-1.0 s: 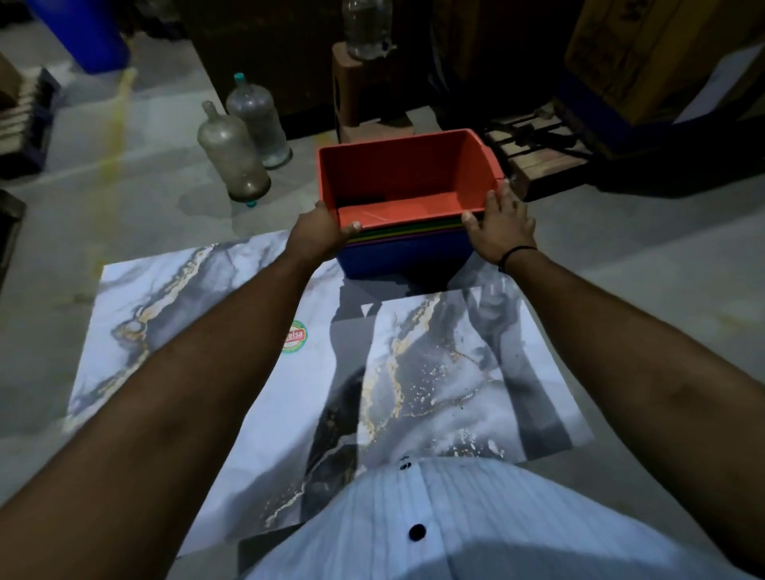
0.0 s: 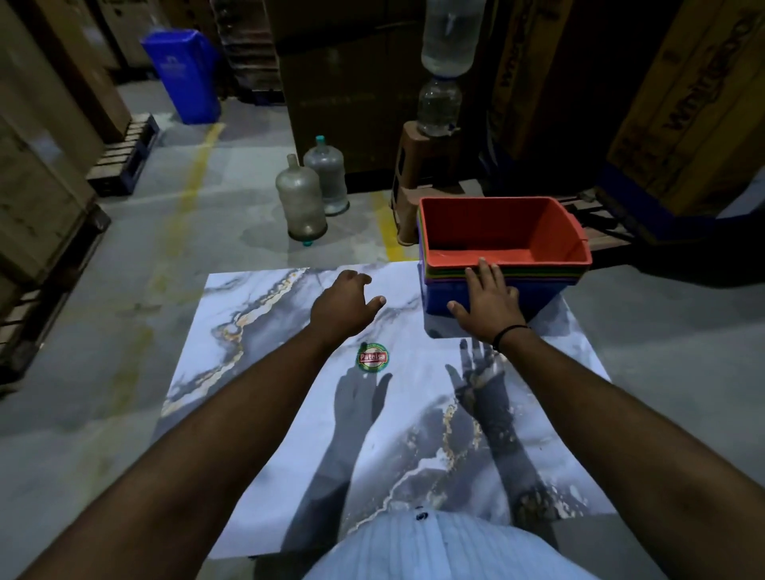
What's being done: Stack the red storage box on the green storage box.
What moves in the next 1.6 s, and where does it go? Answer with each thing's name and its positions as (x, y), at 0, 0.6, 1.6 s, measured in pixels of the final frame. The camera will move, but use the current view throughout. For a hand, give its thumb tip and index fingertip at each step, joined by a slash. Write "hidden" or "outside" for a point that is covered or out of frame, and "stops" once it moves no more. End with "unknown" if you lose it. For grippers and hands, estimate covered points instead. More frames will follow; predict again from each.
left hand: (383, 297)/(367, 278) (367, 320)/(354, 300) (379, 416)/(352, 391)
right hand: (452, 302)/(471, 269) (427, 341)/(445, 306) (536, 322)/(566, 281)

